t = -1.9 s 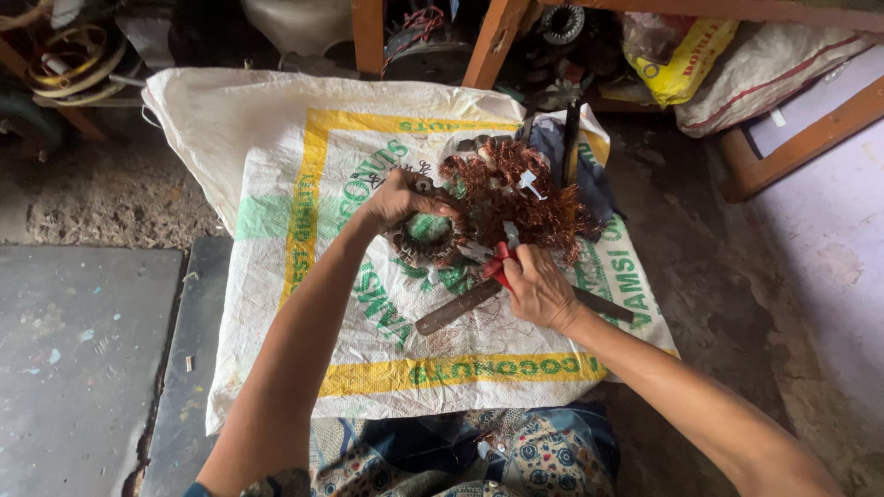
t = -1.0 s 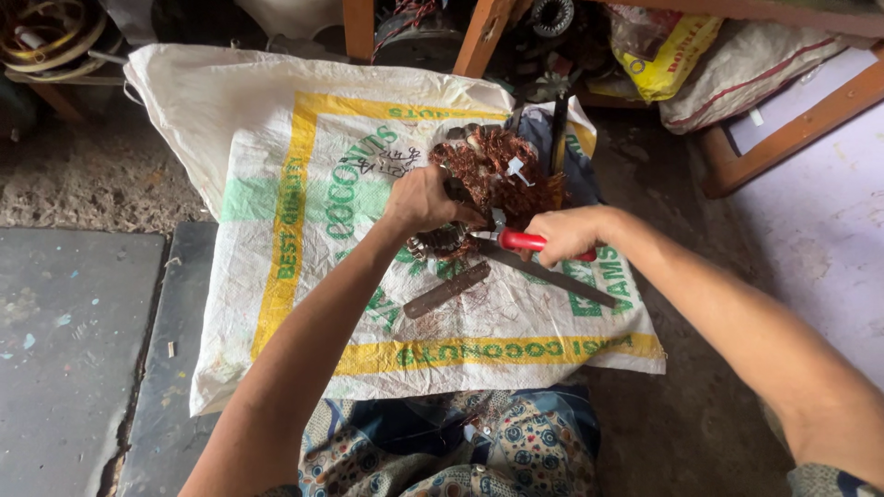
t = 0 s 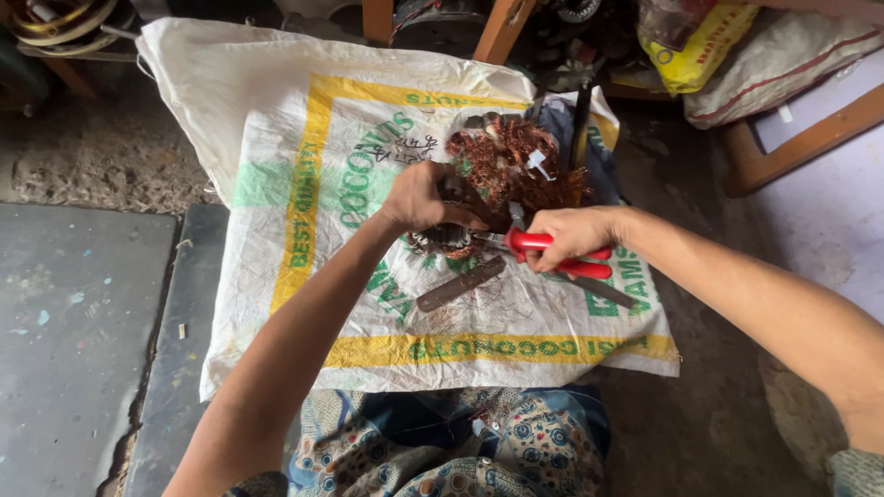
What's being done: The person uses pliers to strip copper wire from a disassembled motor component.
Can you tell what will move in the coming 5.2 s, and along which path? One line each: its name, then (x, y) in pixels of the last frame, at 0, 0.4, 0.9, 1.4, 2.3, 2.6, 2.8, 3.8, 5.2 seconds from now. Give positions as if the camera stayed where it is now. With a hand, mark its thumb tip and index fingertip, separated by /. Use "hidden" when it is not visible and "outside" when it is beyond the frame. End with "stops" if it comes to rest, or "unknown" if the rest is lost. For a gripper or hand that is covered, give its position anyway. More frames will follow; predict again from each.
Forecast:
red-handled pliers: (536, 250) (511, 257) (504, 249) (536, 236) (555, 226) (550, 249) (492, 237) (473, 244) (520, 221)
ring-shaped motor stator with copper windings: (447, 224) (436, 215) (434, 207) (451, 211) (475, 198) (480, 199) (476, 205) (443, 210) (462, 201)
left hand: (476, 226)/(457, 203) (465, 211)/(454, 193) (455, 191)/(446, 172) (472, 183)/(429, 188) (483, 188)/(448, 188) (478, 187)/(450, 187) (475, 189)/(452, 197) (455, 168)/(427, 188) (477, 172)/(430, 184)
right hand: (544, 273)/(538, 272) (513, 300)/(530, 290) (508, 272)/(511, 255) (555, 271)/(542, 245) (503, 248)/(529, 227) (503, 248)/(531, 232) (517, 259)/(513, 263) (482, 277)/(490, 243) (541, 251)/(544, 225)

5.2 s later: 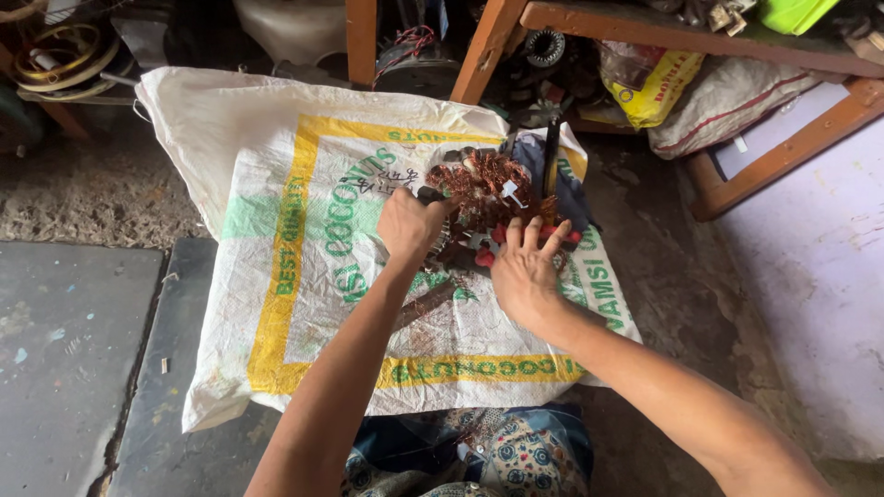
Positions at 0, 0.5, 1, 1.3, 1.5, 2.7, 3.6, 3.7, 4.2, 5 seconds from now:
red-handled pliers: (497, 246) (490, 237) (492, 233) (477, 246) (480, 256) (479, 262) (483, 292) (498, 289) (503, 238) (493, 237)
ring-shaped motor stator with copper windings: (442, 229) (442, 232) (437, 232) (435, 235) (438, 236) (431, 242) (426, 238) (434, 234) (441, 235) (448, 236)
left hand: (455, 202)/(412, 214) (458, 203)/(412, 215) (459, 210)/(418, 217) (456, 208)/(419, 221) (452, 206)/(421, 225) (439, 213)/(415, 232) (444, 205)/(414, 216) (446, 203)/(421, 218) (455, 206)/(427, 221) (460, 214)/(429, 226)
right hand: (517, 273)/(520, 249) (508, 264)/(517, 255) (526, 267)/(523, 256) (516, 264)/(511, 248) (515, 275)/(503, 263) (506, 289)/(512, 272) (491, 312)/(484, 304) (500, 315)/(489, 309) (541, 271)/(536, 260) (531, 260)/(532, 250)

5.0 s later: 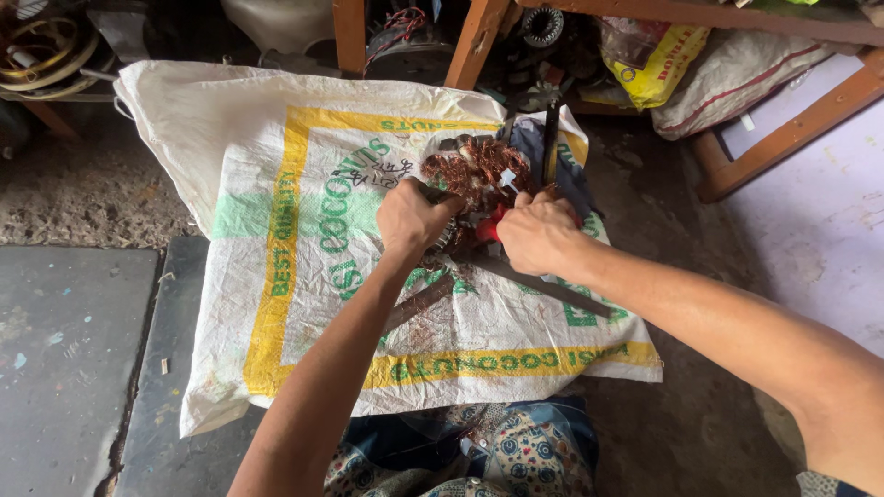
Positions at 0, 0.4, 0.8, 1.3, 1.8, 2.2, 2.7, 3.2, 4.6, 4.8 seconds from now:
red-handled pliers: (493, 226) (472, 257) (471, 266) (476, 276) (501, 229) (496, 224) (500, 224) (498, 223) (469, 269) (468, 274)
ring-shaped motor stator with copper windings: (446, 226) (423, 231) (424, 225) (432, 225) (437, 222) (438, 224) (440, 223) (437, 226) stops
left hand: (459, 203)/(427, 216) (432, 193)/(405, 219) (438, 195)/(411, 208) (454, 190)/(416, 205) (455, 194)/(420, 212) (460, 198)/(420, 204) (461, 198)/(426, 213) (463, 200)/(425, 211) (440, 192)/(413, 213) (444, 193)/(415, 211)
right hand: (532, 249)/(534, 239) (474, 288)/(470, 278) (474, 281)/(453, 262) (474, 298)/(462, 284) (527, 261)/(526, 248) (529, 250)/(529, 235) (534, 233)/(537, 232) (524, 240)/(529, 218) (466, 282)/(470, 273) (464, 283)/(452, 266)

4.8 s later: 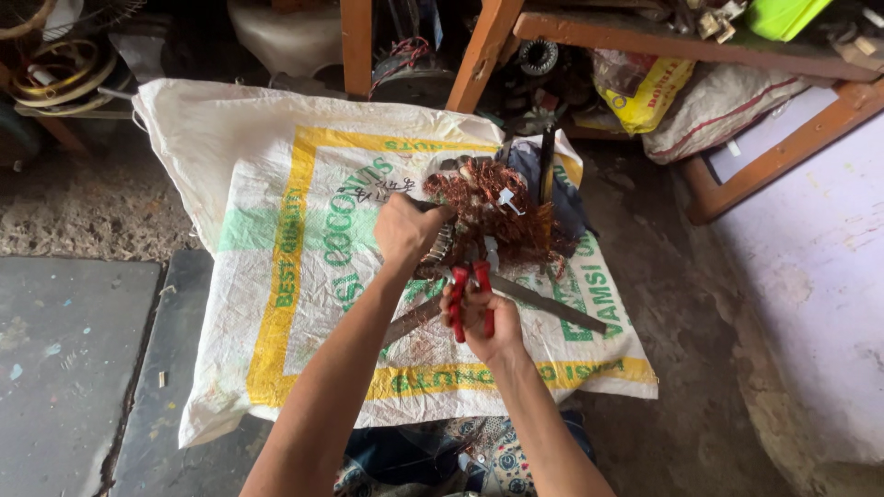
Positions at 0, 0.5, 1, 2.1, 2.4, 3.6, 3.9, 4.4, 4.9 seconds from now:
red-handled pliers: (471, 284) (489, 272) (520, 280) (495, 245) (493, 247) (470, 277) (484, 279) (501, 250) (506, 243)
left hand: (448, 206)/(420, 223) (454, 211)/(419, 225) (462, 219)/(423, 223) (465, 216)/(427, 222) (466, 219)/(428, 222) (446, 204)/(425, 221) (449, 211)/(424, 228) (460, 221)/(433, 223) (472, 232)/(448, 223)
right hand: (467, 293)/(455, 277) (481, 285)/(474, 283) (514, 306)/(509, 294) (531, 282)/(525, 277) (532, 281)/(524, 278) (467, 311)/(466, 293) (495, 304)/(493, 305) (534, 281)/(531, 271) (541, 248)/(532, 247)

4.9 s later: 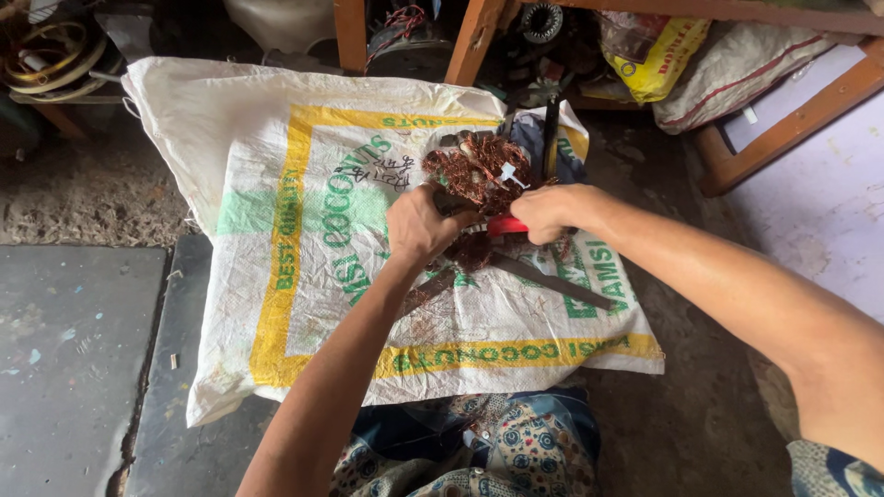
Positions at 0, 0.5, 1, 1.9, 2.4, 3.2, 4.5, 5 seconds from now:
red-handled pliers: (510, 225) (506, 255) (474, 261) (485, 266) (512, 213) (508, 236) (506, 265) (505, 253)
ring-shaped motor stator with copper windings: (453, 228) (455, 227) (446, 225) (428, 230) (441, 223) (450, 226) (419, 238) (421, 232)
left hand: (474, 215)/(449, 205) (469, 202)/(448, 202) (461, 197)/(435, 205) (438, 190)/(423, 198) (449, 196)/(426, 202) (463, 208)/(435, 208) (440, 235)/(439, 206) (433, 222)/(430, 198)
right hand: (546, 230)/(536, 229) (532, 277)/(526, 282) (474, 294)/(470, 284) (489, 293)/(482, 290) (534, 211)/(531, 206) (548, 263)/(538, 255) (507, 303)/(528, 288) (528, 254)/(516, 247)

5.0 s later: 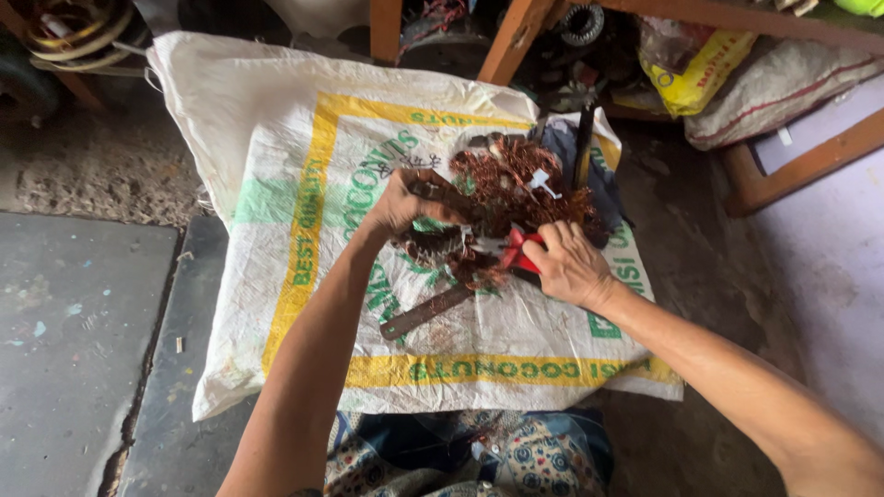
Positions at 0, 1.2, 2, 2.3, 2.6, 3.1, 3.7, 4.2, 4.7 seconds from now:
red-handled pliers: (519, 251) (543, 257) (526, 272) (516, 261) (519, 246) (530, 273) (563, 236) (539, 247) (543, 246)
left hand: (451, 216)/(448, 191) (469, 220)/(463, 195) (473, 230)/(471, 200) (470, 221)/(465, 198) (477, 209)/(477, 191) (452, 197)/(446, 192) (487, 214)/(462, 181) (489, 217)/(468, 198) (491, 219)/(469, 194)
right hand: (543, 255)/(532, 247) (570, 288)/(545, 280) (518, 289)/(510, 285) (535, 285)/(521, 267) (547, 255)/(538, 248) (550, 283)/(526, 268) (595, 270)/(577, 258) (561, 276)/(531, 268) (549, 260)/(543, 265)

